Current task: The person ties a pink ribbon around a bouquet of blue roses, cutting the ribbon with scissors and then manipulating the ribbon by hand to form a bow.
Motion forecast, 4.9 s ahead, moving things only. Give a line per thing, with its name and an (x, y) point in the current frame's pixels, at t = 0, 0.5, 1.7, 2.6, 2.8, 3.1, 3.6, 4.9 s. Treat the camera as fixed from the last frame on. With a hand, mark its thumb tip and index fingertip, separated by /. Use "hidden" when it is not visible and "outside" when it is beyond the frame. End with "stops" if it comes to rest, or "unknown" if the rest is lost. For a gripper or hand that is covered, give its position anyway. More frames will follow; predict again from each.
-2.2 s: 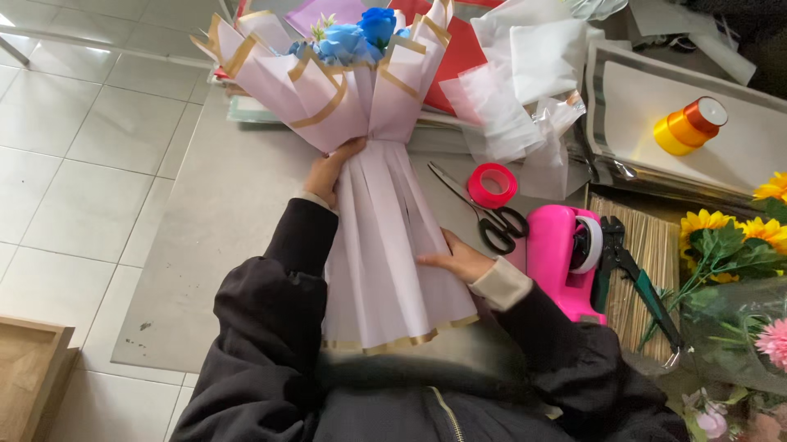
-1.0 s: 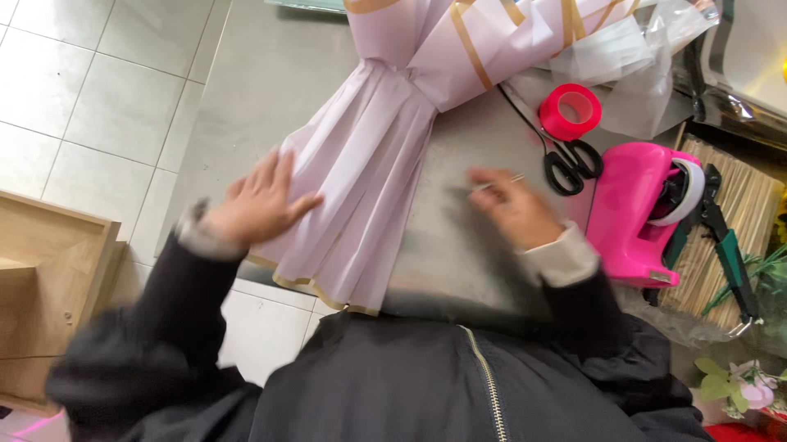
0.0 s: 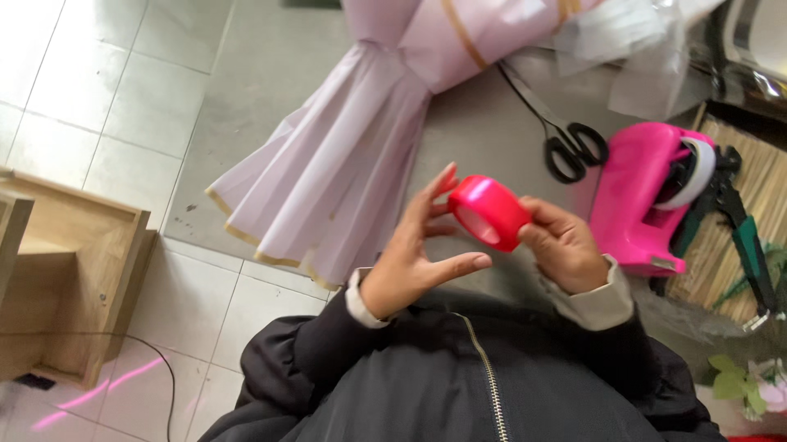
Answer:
roll of pink ribbon: (489, 212) (516, 235) (502, 255) (485, 264) (491, 264) (485, 241) (494, 212) (492, 224)
left hand: (484, 266)/(450, 169) (492, 197)/(524, 222) (514, 254)/(511, 210) (491, 269)/(502, 225) (503, 278)/(502, 224) (487, 221)/(478, 234) (488, 214)/(482, 210) (509, 245)/(506, 239)
right hand: (523, 230)/(512, 210) (538, 262)/(544, 230) (523, 246)/(526, 244) (505, 239)/(502, 234) (503, 233)/(505, 227) (525, 226)/(512, 218) (523, 214)/(507, 206) outside

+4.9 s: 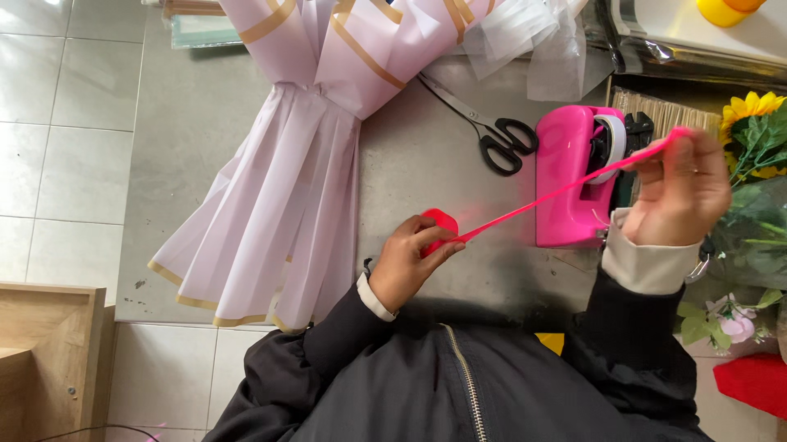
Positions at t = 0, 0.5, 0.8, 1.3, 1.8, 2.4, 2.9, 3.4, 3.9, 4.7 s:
roll of pink ribbon: (440, 230) (442, 234) (446, 235) (453, 247) (430, 234) (409, 216) (398, 216) (403, 229) (406, 243) (415, 265)
left hand: (461, 246)/(457, 240) (433, 209)/(450, 219) (430, 215)/(455, 237) (466, 259)/(475, 261) (440, 222)/(450, 219) (406, 212)/(421, 201) (403, 219)/(413, 203) (419, 276)/(436, 297) (453, 303)/(459, 298) (425, 298)/(422, 288)
right hand: (681, 139)/(683, 133) (432, 253)/(442, 220) (439, 238)/(442, 237) (554, 171)/(558, 176) (596, 181)/(567, 192) (570, 193)/(612, 153) (596, 193)/(592, 223) (568, 196)/(572, 205) (546, 203)/(542, 223) (586, 261)/(582, 272)

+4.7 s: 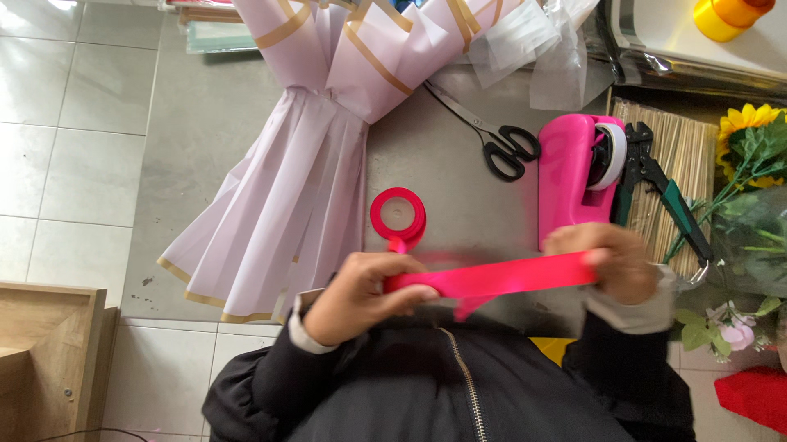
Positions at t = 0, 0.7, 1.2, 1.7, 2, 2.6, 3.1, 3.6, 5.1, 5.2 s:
blue rose bouquet in pale pink wrapping: (325, 114) (325, 114) (345, 141) (357, 143) (343, 141) (332, 148) (332, 148) (321, 151) (267, 200) (267, 200)
roll of pink ribbon: (424, 264) (442, 215) (452, 208) (427, 233) (431, 213) (426, 201) (413, 196) (414, 159) (409, 188) (415, 186)
left hand: (434, 296)/(430, 286) (252, 144)/(238, 125) (345, 138)/(332, 148) (325, 135)/(337, 135) (331, 138)/(330, 133) (205, 122)/(161, 102) (194, 124)/(174, 143) (281, 172)/(284, 165) (222, 159)/(202, 177) (241, 151)/(212, 168)
right hand: (592, 262)/(587, 274) (486, 221)/(500, 221) (518, 170)/(524, 179) (399, 156)/(393, 151) (432, 160)/(430, 153) (471, 159)/(471, 164) (399, 162)/(405, 153) (325, 172)/(351, 172) (402, 148)/(442, 141) (396, 153)/(435, 144)

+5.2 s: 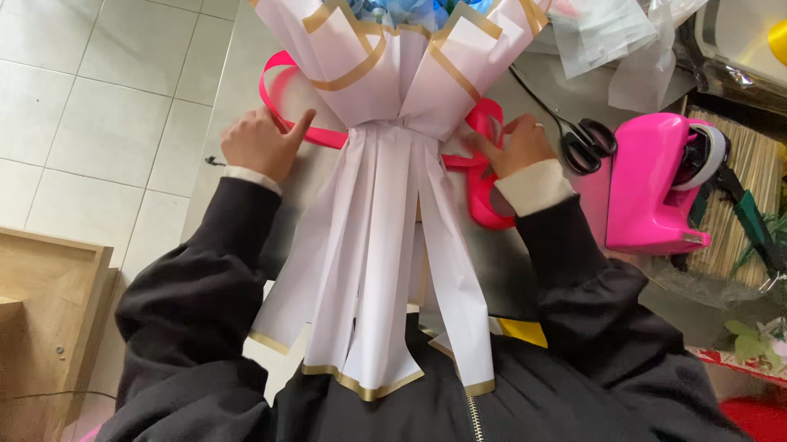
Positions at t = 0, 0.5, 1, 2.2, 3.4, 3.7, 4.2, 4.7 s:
roll of pink ribbon: (484, 172) (507, 174) (517, 183) (521, 166) (470, 179) (445, 185) (439, 198) (439, 187)
left hand: (314, 115)/(276, 130) (162, 43)/(211, 64) outside unknown
right hand: (469, 136)/(507, 132) (590, 81)/(574, 97) (539, 112)/(521, 111) (517, 90)/(524, 74) (466, 126)/(447, 90) (427, 126)/(423, 122) (400, 141)/(408, 142) (406, 144)/(399, 140)

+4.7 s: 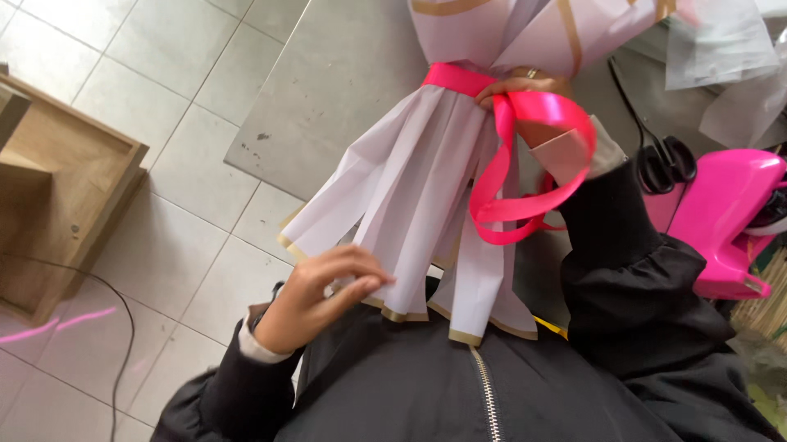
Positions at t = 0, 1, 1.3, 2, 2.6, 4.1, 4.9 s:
roll of pink ribbon: (504, 160) (482, 163) (477, 159) (502, 130) (481, 115) (500, 118) (567, 162)
left hand: (380, 286)/(397, 281) (369, 288)/(360, 298) (369, 305)/(365, 310) (495, 124)/(495, 76) (481, 68)/(490, 58) (536, 50)/(558, 28) outside
right hand: (485, 106)/(480, 100) (490, 104)/(477, 101) (490, 105)/(476, 102) (491, 95)/(486, 81) (497, 107)/(510, 64) (514, 92)/(502, 107) (529, 97)/(540, 106)

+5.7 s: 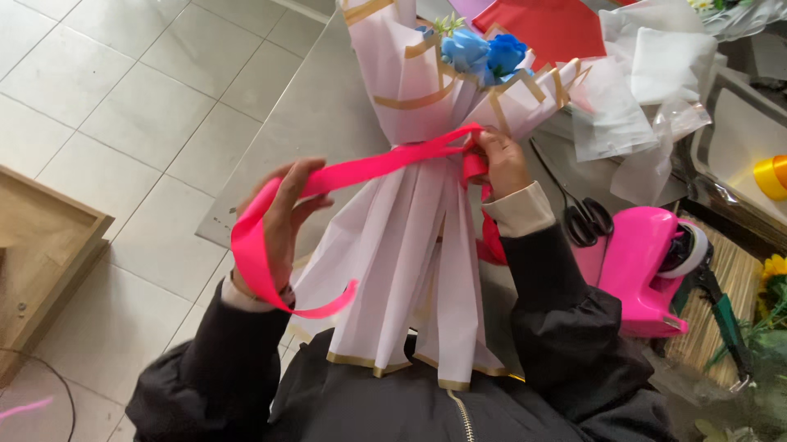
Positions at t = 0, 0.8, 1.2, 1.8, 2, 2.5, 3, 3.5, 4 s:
roll of pink ribbon: (449, 150) (432, 173) (443, 157) (455, 139) (460, 151) (496, 171) (501, 182) (473, 128) (456, 135)
left hand: (314, 168)/(327, 169) (318, 301)/(322, 294) (319, 213)/(318, 182) (444, 138)/(436, 147) (463, 128)/(465, 113) (447, 133)/(440, 136) (449, 128)/(464, 122) (463, 132)/(470, 138) (424, 158)/(421, 152)
right hand: (480, 131)/(469, 141) (464, 139)/(462, 150) (478, 133)/(476, 150) (480, 133)/(478, 154) (467, 133)/(457, 150) (496, 135)/(515, 106) (495, 127)/(514, 103) (444, 146)/(444, 149) (423, 142)/(429, 143)

